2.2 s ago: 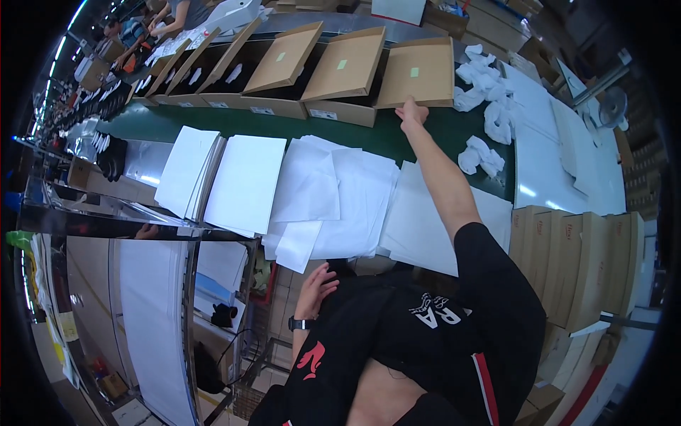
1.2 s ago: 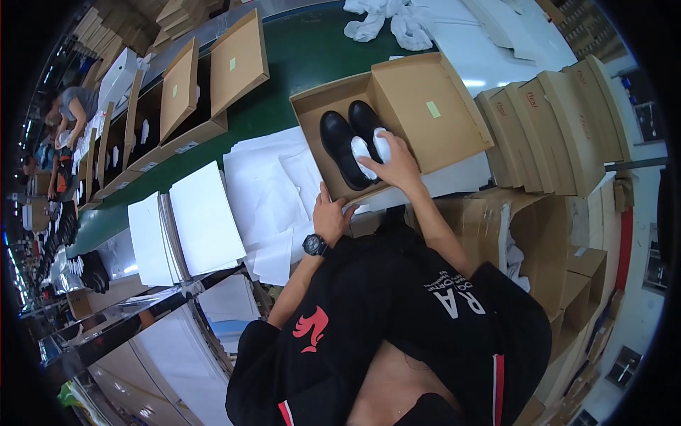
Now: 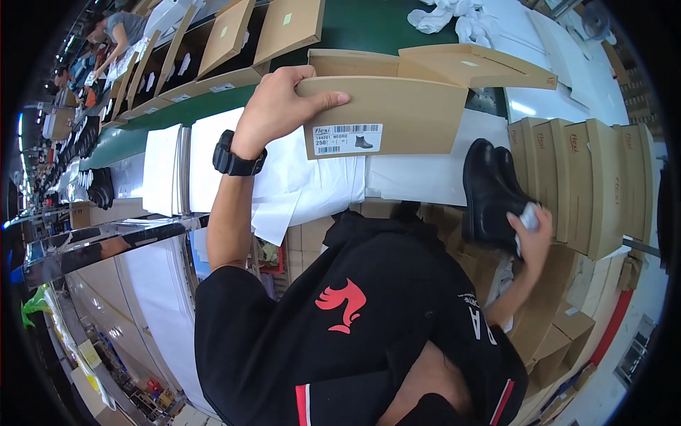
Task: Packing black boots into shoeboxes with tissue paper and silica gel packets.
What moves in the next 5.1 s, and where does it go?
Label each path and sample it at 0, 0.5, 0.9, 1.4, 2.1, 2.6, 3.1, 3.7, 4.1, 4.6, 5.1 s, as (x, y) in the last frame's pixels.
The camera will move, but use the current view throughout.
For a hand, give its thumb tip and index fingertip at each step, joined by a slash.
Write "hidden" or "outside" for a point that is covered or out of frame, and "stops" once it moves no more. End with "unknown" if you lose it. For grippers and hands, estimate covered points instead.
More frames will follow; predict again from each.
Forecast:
brown cardboard shoebox: (394, 104) (410, 114) (409, 140) (404, 132) (380, 99) (385, 110) (387, 126) (427, 129) stops
black ankle boot: (490, 202) (488, 180) (507, 179) (507, 179) (507, 179) (507, 179) (507, 179) (507, 179) (507, 179) hidden hidden
black ankle boot: (512, 186) (511, 168) (511, 186) stops
stack of closed shoeboxes: (580, 181) (580, 181) (589, 185) (594, 190) (595, 193) (599, 183) (600, 165) (588, 194) stops
large white tissue sheet: hidden hidden hidden hidden hidden hidden hidden hidden (177, 320) (172, 319) (261, 230)
left hand: (348, 103)/(323, 92) (337, 167)/(328, 152) (324, 198)/(316, 193) (309, 191)/(304, 181) (261, 103)/(247, 83) (273, 120)/(257, 99) (309, 174)/(290, 159) (309, 209)/(306, 184) (154, 258)/(148, 258) (180, 294)/(182, 286) (295, 233)/(276, 217)
right hand: (514, 220)/(531, 206) (495, 188)/(512, 182) (535, 191)/(537, 194) (519, 173)/(518, 180) (524, 154)/(518, 151) (538, 145)/(529, 147) (558, 147)/(551, 155) (523, 123)/(524, 110) (378, 140)/(369, 125) (230, 235)/(223, 226) (323, 132)/(309, 93)

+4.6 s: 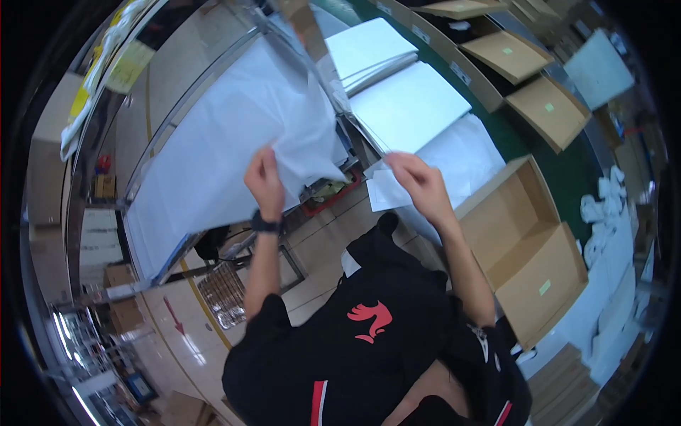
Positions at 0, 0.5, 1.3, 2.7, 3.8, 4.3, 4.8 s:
black ankle boot: hidden hidden hidden hidden hidden (509, 334) (508, 368)
large white tissue sheet: (239, 160) (436, 205) (510, 243) (529, 239) (515, 248) (523, 246) (523, 246)
left hand: (268, 150)/(275, 146) (433, 230)/(441, 206) (541, 180)/(546, 163) (513, 110)/(538, 143) (482, 243)/(508, 236) (466, 254)/(472, 250) (472, 284)/(510, 274)
right hand: (395, 173)/(389, 158) (526, 204)/(542, 174) (570, 355)/(566, 358) (499, 293)/(532, 256) (537, 295)/(550, 293) (502, 333)/(512, 345) (528, 381)/(519, 389)

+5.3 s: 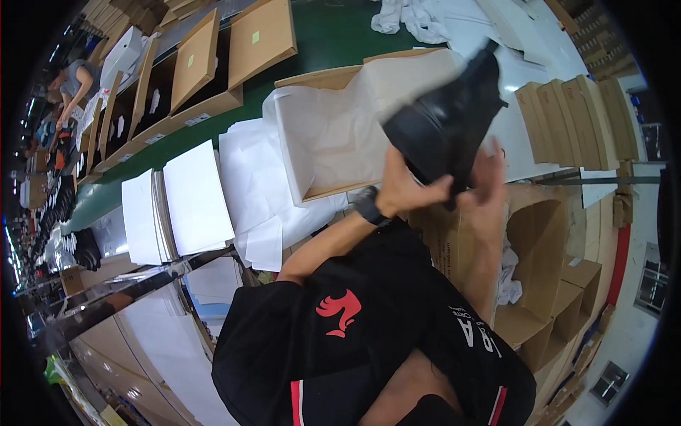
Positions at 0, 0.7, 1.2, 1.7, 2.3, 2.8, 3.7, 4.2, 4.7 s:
black ankle boot: (447, 126) (316, 122) (310, 123) (309, 128) (315, 132) (315, 132) (315, 132) (310, 128) (310, 126)
crumpled white paper wad: (434, 54) (434, 54) (434, 54) (427, 65) (370, 140) (329, 184) (329, 190) (323, 188) (323, 188)
left hand: (449, 179)/(435, 130) (305, 156)/(293, 143) (321, 151)/(281, 122) (308, 178)/(286, 142) (345, 106)/(375, 108) (297, 181)/(290, 170) (319, 191)/(311, 181) (318, 191)/(311, 181) (276, 195)/(264, 192)
right hand: (462, 186)/(495, 143) (303, 132)/(319, 127) (372, 89)/(371, 85) (441, 84)/(445, 67) (389, 140)/(390, 132) (342, 192)/(332, 175) (335, 181)/(333, 175) (324, 171)/(328, 145) (315, 179)/(328, 146)

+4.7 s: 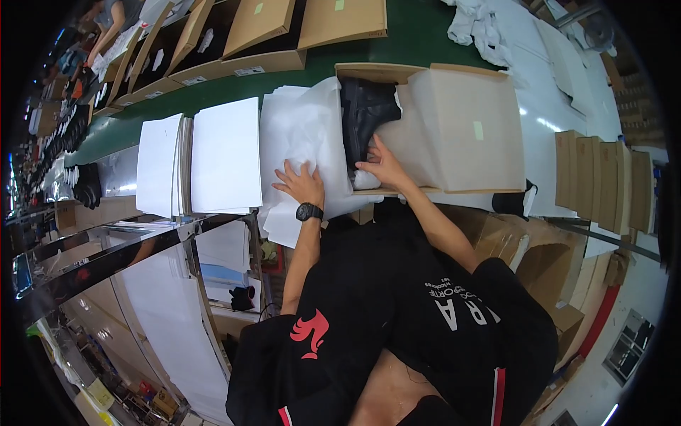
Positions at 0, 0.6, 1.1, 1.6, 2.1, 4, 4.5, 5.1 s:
black ankle boot: (366, 113) (384, 98) hidden hidden hidden hidden hidden hidden
black ankle boot: (514, 202) (514, 202) (514, 202) (514, 202) (514, 199) (416, 138) (440, 125) (445, 115)
large white tissue sheet: (404, 133) (406, 137) (437, 134) (493, 124) stops
white divider sheet: (227, 155) (227, 155) (227, 155) (225, 153) (219, 164) (385, 103) stops
left hand: (309, 171)/(297, 165) (347, 112)/(346, 95) (401, 142)/(407, 125) (278, 124)/(266, 115) (209, 173)/(183, 171) (376, 158)/(373, 148) (395, 171)/(388, 132) (391, 176)/(383, 145)
right hand: (356, 165)/(373, 135) (338, 249)/(327, 229) (375, 177)/(389, 172) (498, 222)/(507, 226) (511, 198)/(515, 207) (412, 173)/(421, 146) (442, 155)/(452, 132) (493, 101)/(499, 95)

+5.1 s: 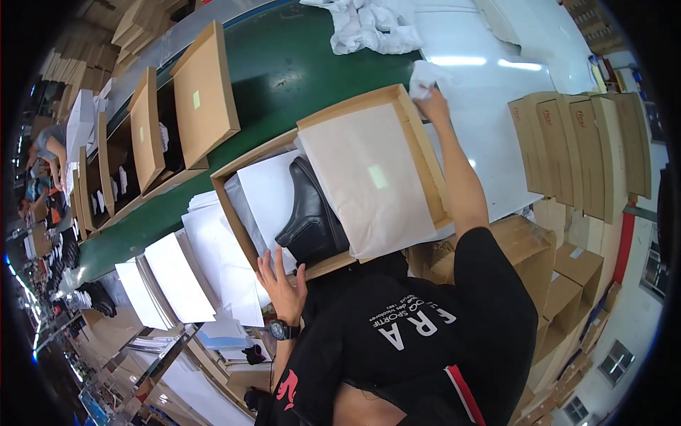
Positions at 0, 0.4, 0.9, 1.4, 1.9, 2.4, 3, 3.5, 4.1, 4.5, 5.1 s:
brown cardboard shoebox: (325, 192) (325, 192) (325, 192) (325, 192) (325, 192) (325, 192) (325, 192) (325, 192) (337, 172) (275, 201) (325, 214)
large white tissue sheet: (362, 181) (362, 181) (362, 181) (362, 181) (362, 181) (362, 181) (302, 186) (283, 221) (275, 212) hidden hidden
crumpled white paper wad: (428, 80) (327, 197) (317, 278) (294, 261) (284, 146) (292, 144) (282, 162) hidden hidden hidden hidden
left hand: (301, 267)/(279, 247) (264, 215)/(267, 165) (276, 237)/(308, 222) (286, 248)/(289, 230) (260, 244)/(235, 238) (268, 246)/(247, 234) (281, 252)/(269, 232) (253, 246)/(247, 232) (276, 205)/(251, 185) (198, 243)/(223, 220) (288, 238)/(297, 227)
right hand: (415, 102)/(421, 88) (408, 184)/(387, 159) (347, 230)/(351, 205) (319, 257)/(326, 222) (293, 141)/(283, 134) (305, 142)/(300, 139) (307, 213)/(321, 185) (266, 228)/(259, 205) (410, 228)/(392, 218) (311, 261)/(327, 220) (362, 269)/(381, 227)

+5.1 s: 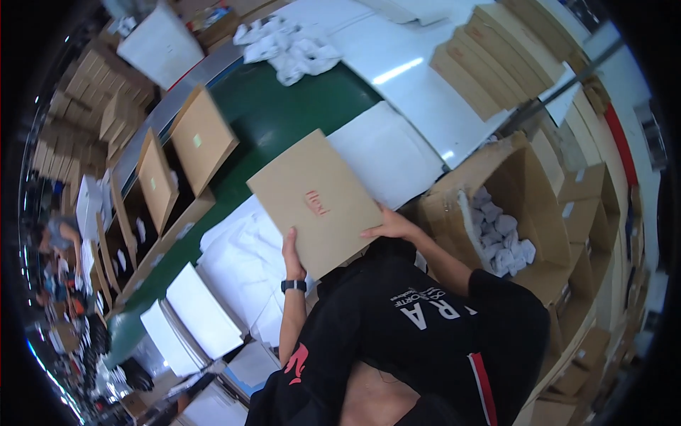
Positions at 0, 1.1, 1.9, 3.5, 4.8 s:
brown cardboard shoebox: (316, 202) (446, 110) stops
brown cardboard shoebox: (197, 149) (197, 149) (231, 156) (303, 199) (304, 207)
pair of black ankle boots: hidden hidden (223, 170) (495, 92) (398, 204)
left hand: (291, 231)/(298, 225) (379, 163)/(375, 152) (248, 237)/(218, 234) (257, 223)/(243, 217) (221, 400)/(219, 400)
right hand: (362, 233)/(366, 195) (359, 173)/(357, 164) (295, 97)/(301, 95) (481, 142)/(464, 98) (340, 259)/(322, 244)

